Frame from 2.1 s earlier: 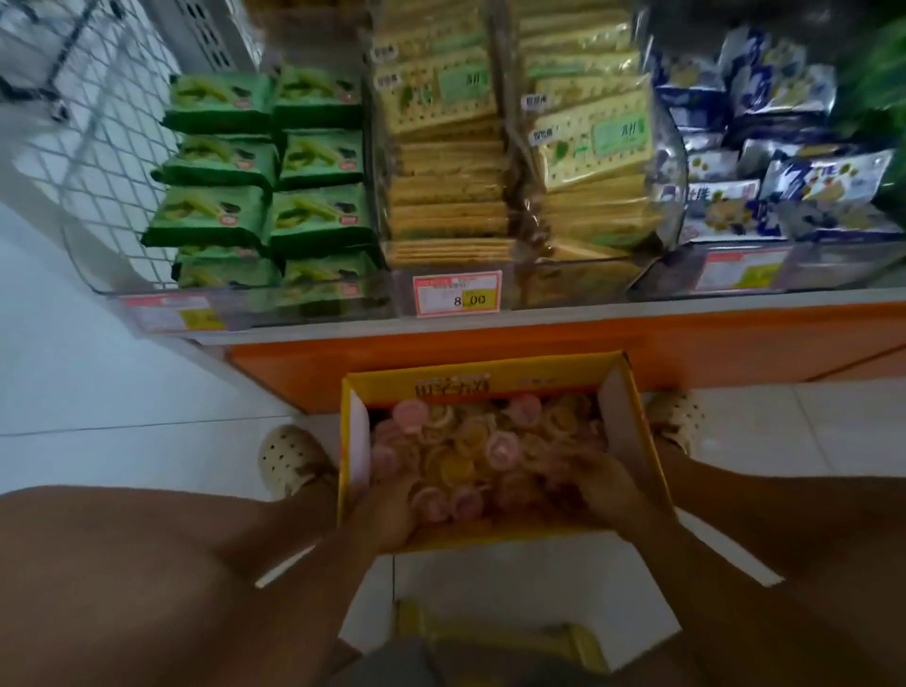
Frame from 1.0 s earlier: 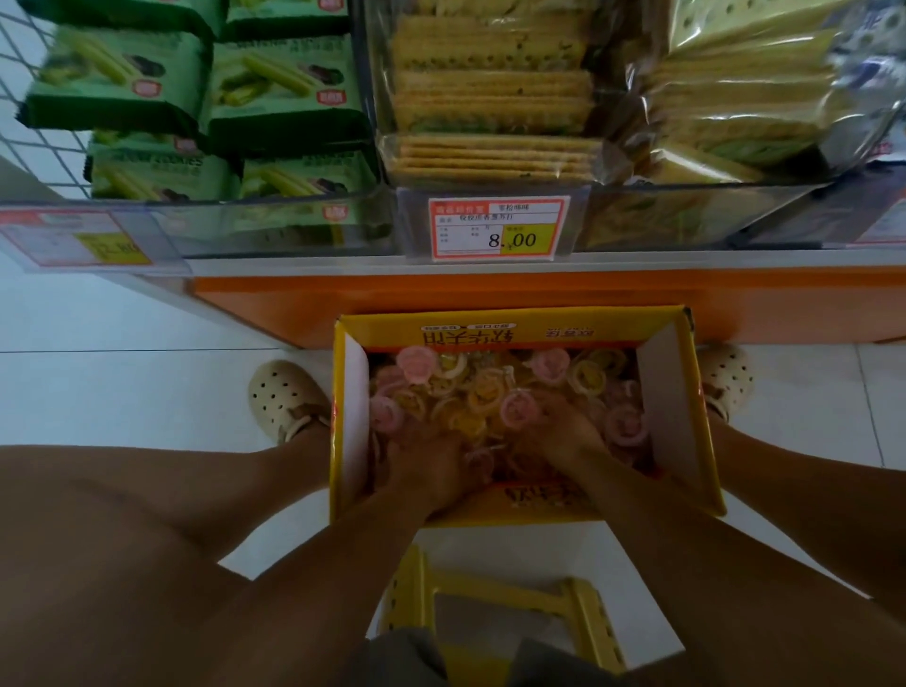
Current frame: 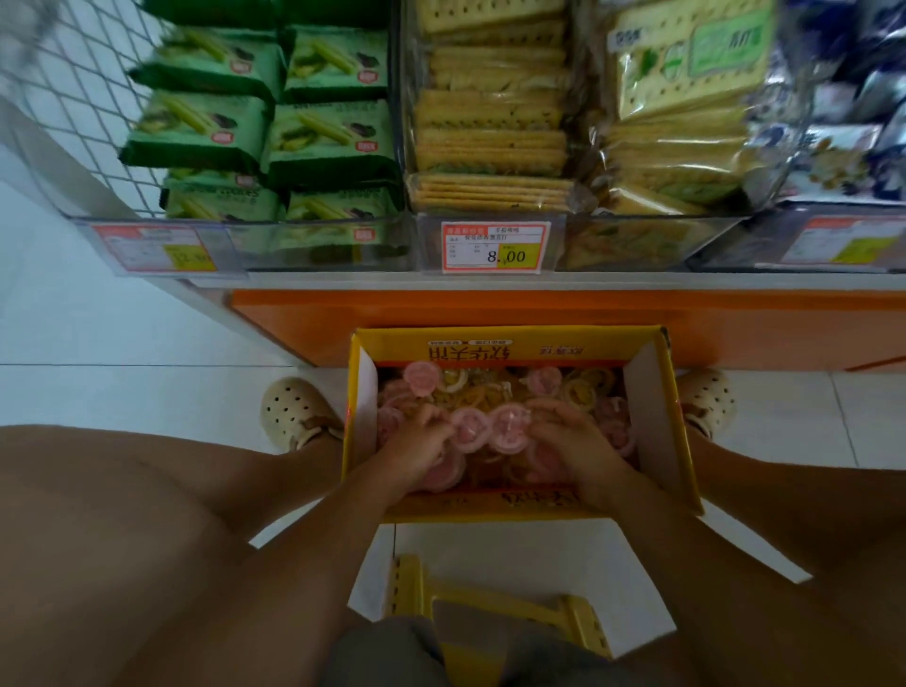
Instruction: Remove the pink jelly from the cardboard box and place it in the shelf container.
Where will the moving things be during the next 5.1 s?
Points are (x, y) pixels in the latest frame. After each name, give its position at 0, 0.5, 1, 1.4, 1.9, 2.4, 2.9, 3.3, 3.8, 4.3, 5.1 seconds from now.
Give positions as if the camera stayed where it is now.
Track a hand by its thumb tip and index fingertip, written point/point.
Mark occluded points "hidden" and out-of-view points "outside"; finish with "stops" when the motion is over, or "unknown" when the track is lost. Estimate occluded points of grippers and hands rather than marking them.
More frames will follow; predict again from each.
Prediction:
bunch of pink jelly cups: (456, 445) (422, 426) hidden hidden hidden hidden hidden hidden hidden hidden hidden
bunch of pink jelly cups: (514, 431) (495, 428) hidden hidden hidden outside outside outside hidden hidden hidden
left hand: (459, 422)/(460, 417) (466, 405)/(467, 388) unknown
right hand: (522, 428)/(520, 410) (500, 430)/(487, 415) unknown

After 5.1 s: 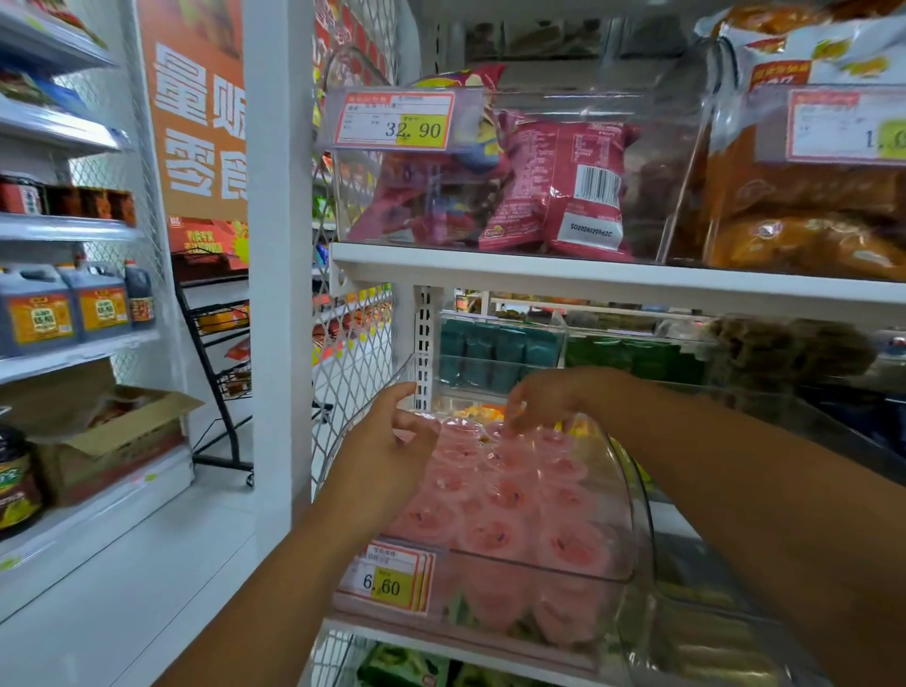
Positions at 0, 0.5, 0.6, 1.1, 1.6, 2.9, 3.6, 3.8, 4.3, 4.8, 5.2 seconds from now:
bunch of pink jelly cups: (411, 433) (412, 431) (414, 429) (442, 391) (432, 400) hidden hidden hidden hidden hidden hidden
left hand: (433, 417)/(424, 375) (425, 449)/(414, 350) (426, 445)/(418, 348) (468, 475)/(471, 432) (467, 479)/(473, 446) outside outside outside outside outside outside
right hand: (506, 430)/(509, 425) (431, 413)/(436, 441) (422, 405)/(425, 435) (460, 385)/(462, 390) (430, 381)/(452, 392) outside outside outside outside outside outside

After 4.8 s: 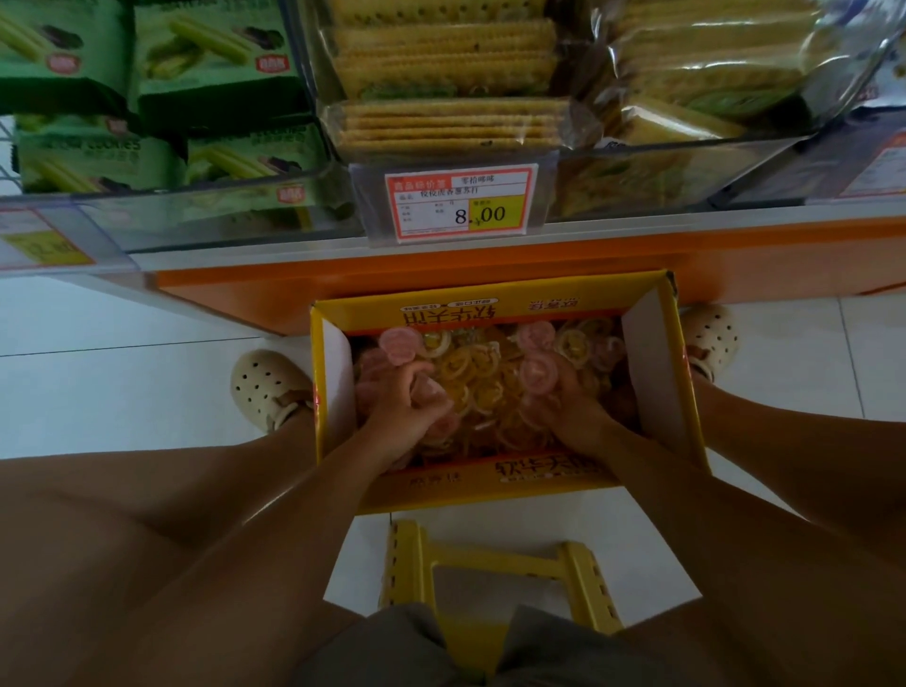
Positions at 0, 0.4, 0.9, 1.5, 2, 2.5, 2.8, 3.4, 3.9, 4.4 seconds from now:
bunch of pink jelly cups: (433, 407) (441, 414) (464, 433) hidden hidden hidden hidden hidden hidden hidden
bunch of pink jelly cups: (538, 385) (537, 382) (500, 375) hidden hidden hidden hidden hidden hidden hidden
left hand: (451, 398)/(438, 365) (455, 411)/(438, 370) (495, 359)/(484, 332) unknown
right hand: (522, 402)/(544, 345) (532, 385)/(531, 367) (488, 375)/(480, 355) unknown

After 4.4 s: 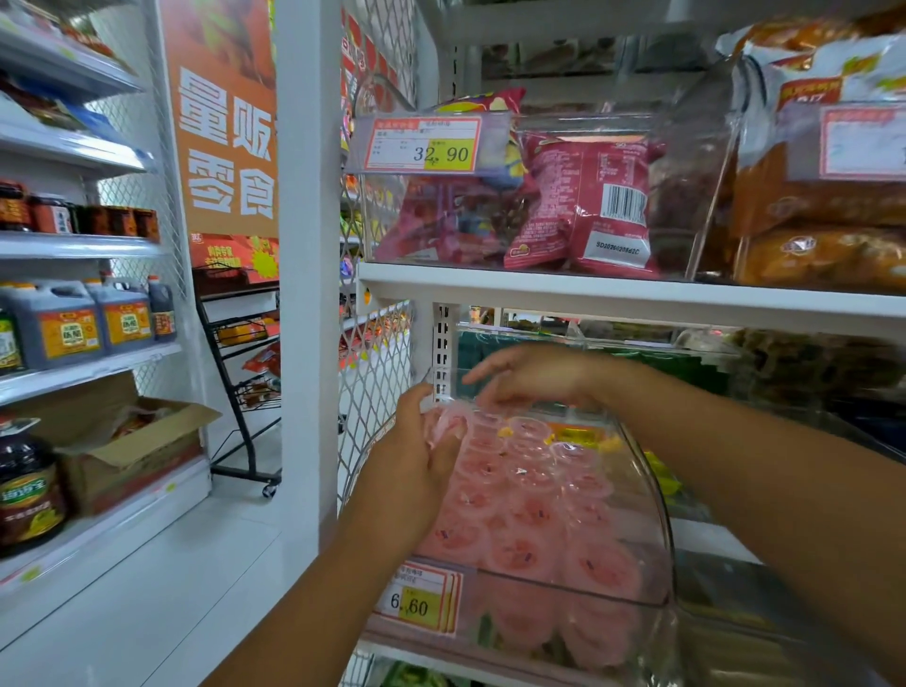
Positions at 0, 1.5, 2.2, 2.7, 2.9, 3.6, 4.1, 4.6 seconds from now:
bunch of pink jelly cups: (446, 425) (473, 437) (392, 506) hidden hidden hidden hidden hidden
left hand: (460, 422)/(440, 381) (458, 381)/(444, 358) (353, 590)/(370, 498) outside outside outside outside outside
right hand: (492, 400)/(463, 385) (466, 460)/(450, 439) (392, 502)/(413, 512) outside outside outside outside outside

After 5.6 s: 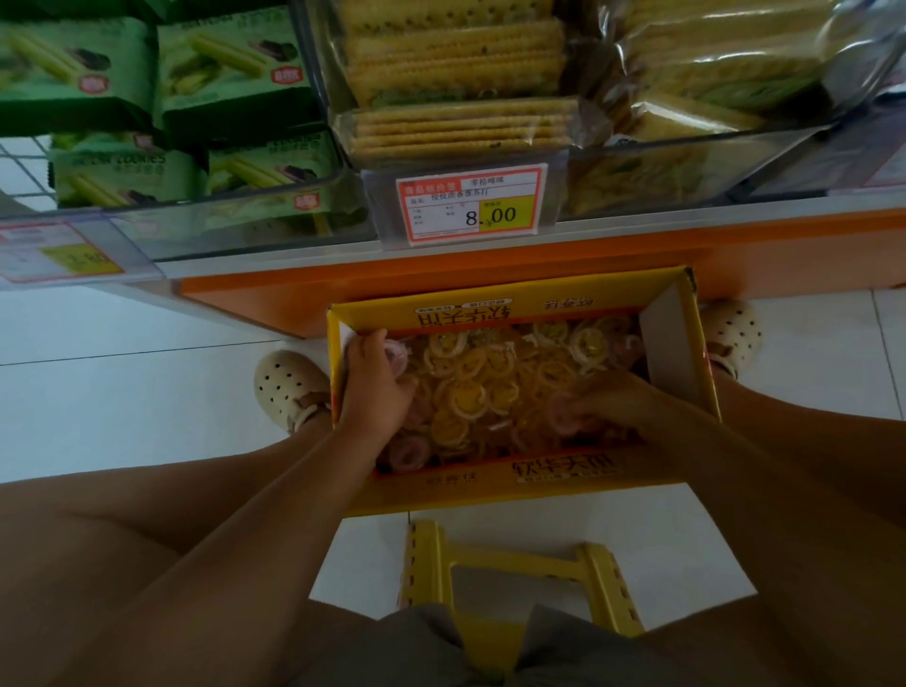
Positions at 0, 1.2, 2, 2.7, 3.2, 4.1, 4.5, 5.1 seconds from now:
bunch of pink jelly cups: (565, 414) (492, 355) hidden hidden hidden hidden hidden hidden
left hand: (413, 372)/(382, 326) (434, 347)/(439, 335) unknown
right hand: (555, 410)/(558, 416) (497, 367)/(484, 330) unknown

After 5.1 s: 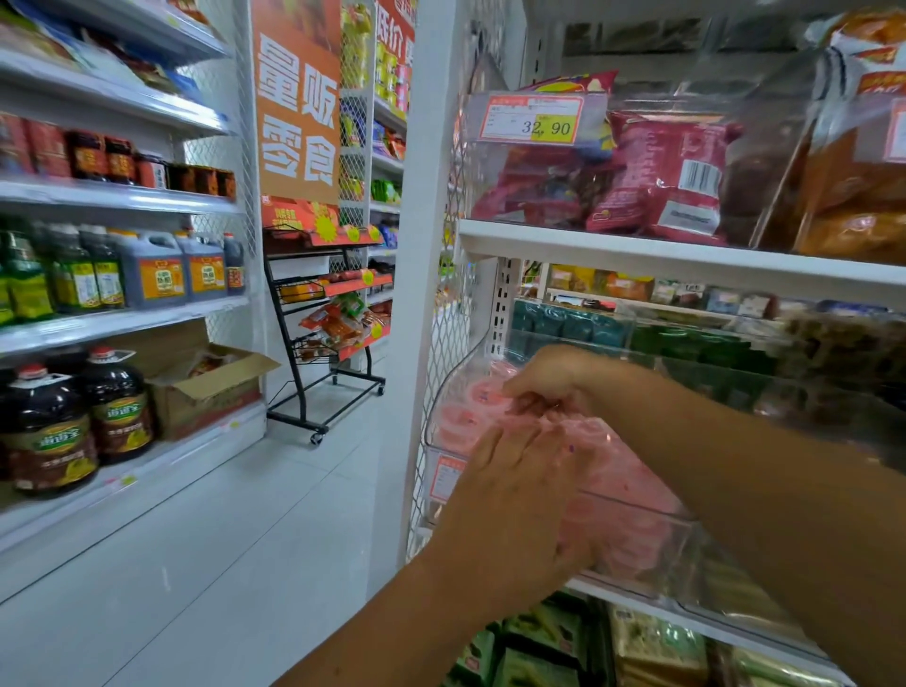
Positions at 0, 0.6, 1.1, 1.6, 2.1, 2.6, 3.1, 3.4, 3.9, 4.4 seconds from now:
left hand: (607, 529)/(594, 447) (587, 561)/(578, 498) outside outside outside outside outside outside outside outside
right hand: (502, 396)/(513, 408) (603, 349)/(585, 345) outside outside outside outside outside outside outside outside

